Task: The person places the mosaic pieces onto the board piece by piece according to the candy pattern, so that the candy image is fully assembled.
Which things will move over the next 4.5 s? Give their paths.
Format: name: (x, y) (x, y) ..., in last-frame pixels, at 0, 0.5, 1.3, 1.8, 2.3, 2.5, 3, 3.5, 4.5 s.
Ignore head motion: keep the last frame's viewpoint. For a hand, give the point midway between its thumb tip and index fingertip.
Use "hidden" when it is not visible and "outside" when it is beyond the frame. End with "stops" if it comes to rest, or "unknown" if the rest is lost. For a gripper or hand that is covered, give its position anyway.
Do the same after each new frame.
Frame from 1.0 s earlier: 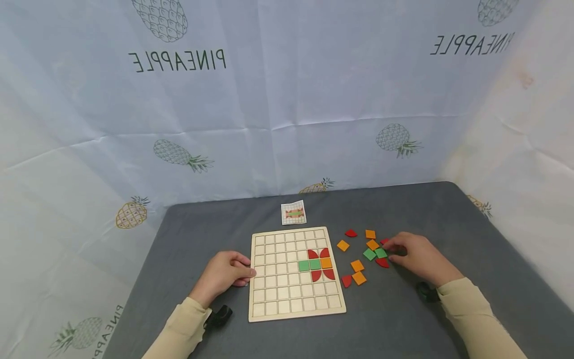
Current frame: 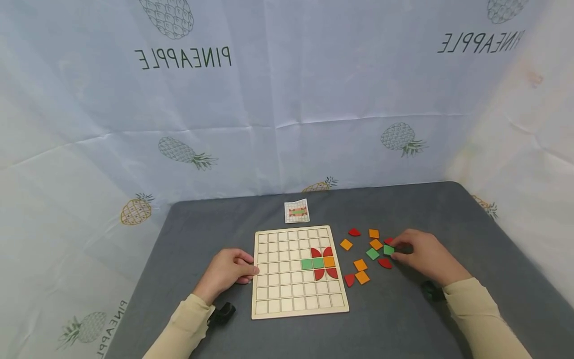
green square tile: (388, 250) (334, 244) (296, 263) stops
right hand: (391, 257) (337, 249) (297, 268) (296, 270) (296, 270) (296, 269) (308, 264) (374, 262) (364, 258)

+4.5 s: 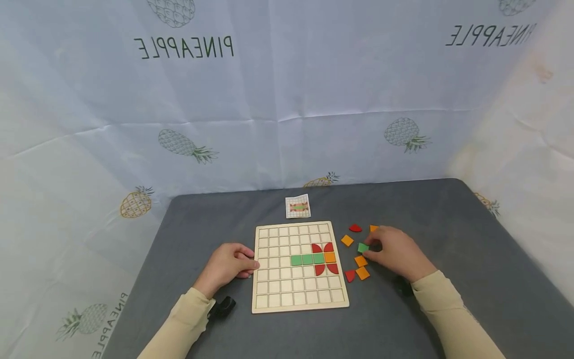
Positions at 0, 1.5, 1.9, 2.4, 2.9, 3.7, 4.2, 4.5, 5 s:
green square tile: (363, 248) (285, 261) stops
right hand: (366, 255) (286, 265) (287, 265) (288, 265) (288, 262) (357, 233) (375, 231) (378, 231) (380, 231)

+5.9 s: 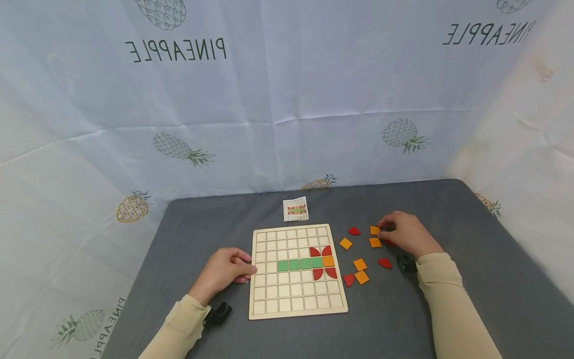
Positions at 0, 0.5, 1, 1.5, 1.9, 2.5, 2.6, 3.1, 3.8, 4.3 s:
orange square tile: (375, 230) (350, 229) (305, 247) (303, 251) stops
orange square tile: (375, 242) (375, 242) (375, 242) (375, 242) (375, 242) (375, 242) (375, 242) (375, 242) (371, 241) (330, 255)
right hand: (379, 234) (354, 234) (308, 252) (305, 257) (306, 256) (361, 242) (370, 242) (380, 245) (376, 245) (336, 261)

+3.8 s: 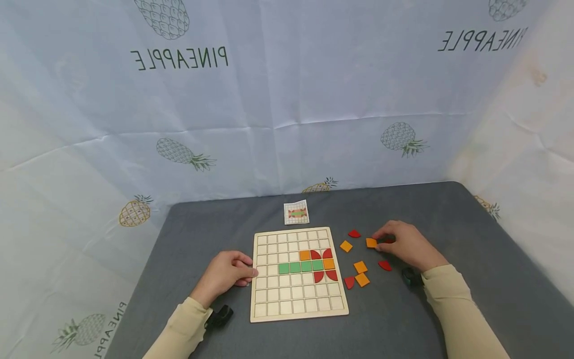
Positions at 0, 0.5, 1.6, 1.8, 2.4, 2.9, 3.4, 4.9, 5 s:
orange square tile: (371, 243) (331, 257) (307, 276) stops
orange square tile: (346, 246) (346, 246) (346, 246) (346, 246) (346, 246) (346, 246) (342, 243) (294, 255) (294, 255)
right hand: (377, 247) (336, 263) (311, 281) (311, 281) (340, 254) (347, 249) (343, 248) (294, 260) (294, 260)

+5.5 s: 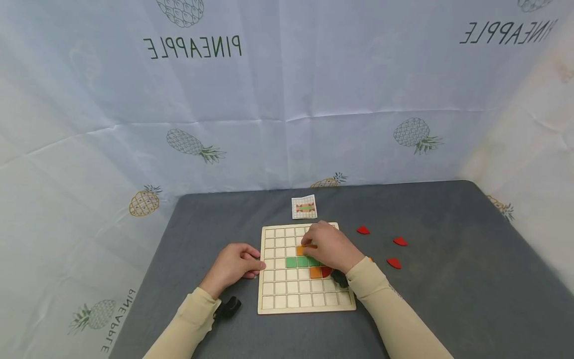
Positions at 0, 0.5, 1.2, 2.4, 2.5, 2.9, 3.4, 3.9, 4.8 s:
orange square tile: hidden hidden (369, 264) (304, 270) stops
right hand: (303, 253) (344, 258) (371, 268) (303, 277) (303, 278) (304, 279) (305, 279) (305, 276) (393, 251)

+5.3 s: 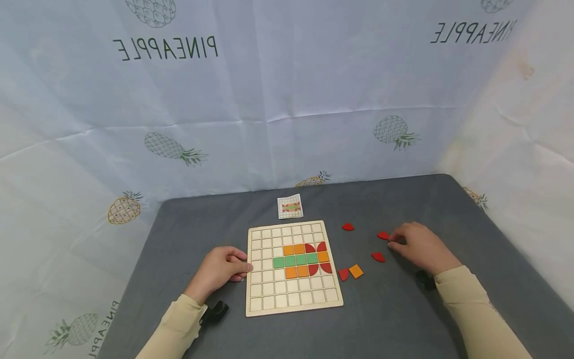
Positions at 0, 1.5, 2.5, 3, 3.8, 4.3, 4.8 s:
red quarter-circle tile: (383, 235) (351, 228) (278, 250) stops
right hand: (392, 249) (351, 235) (278, 255) (277, 257) (277, 256) (282, 252) (336, 248)

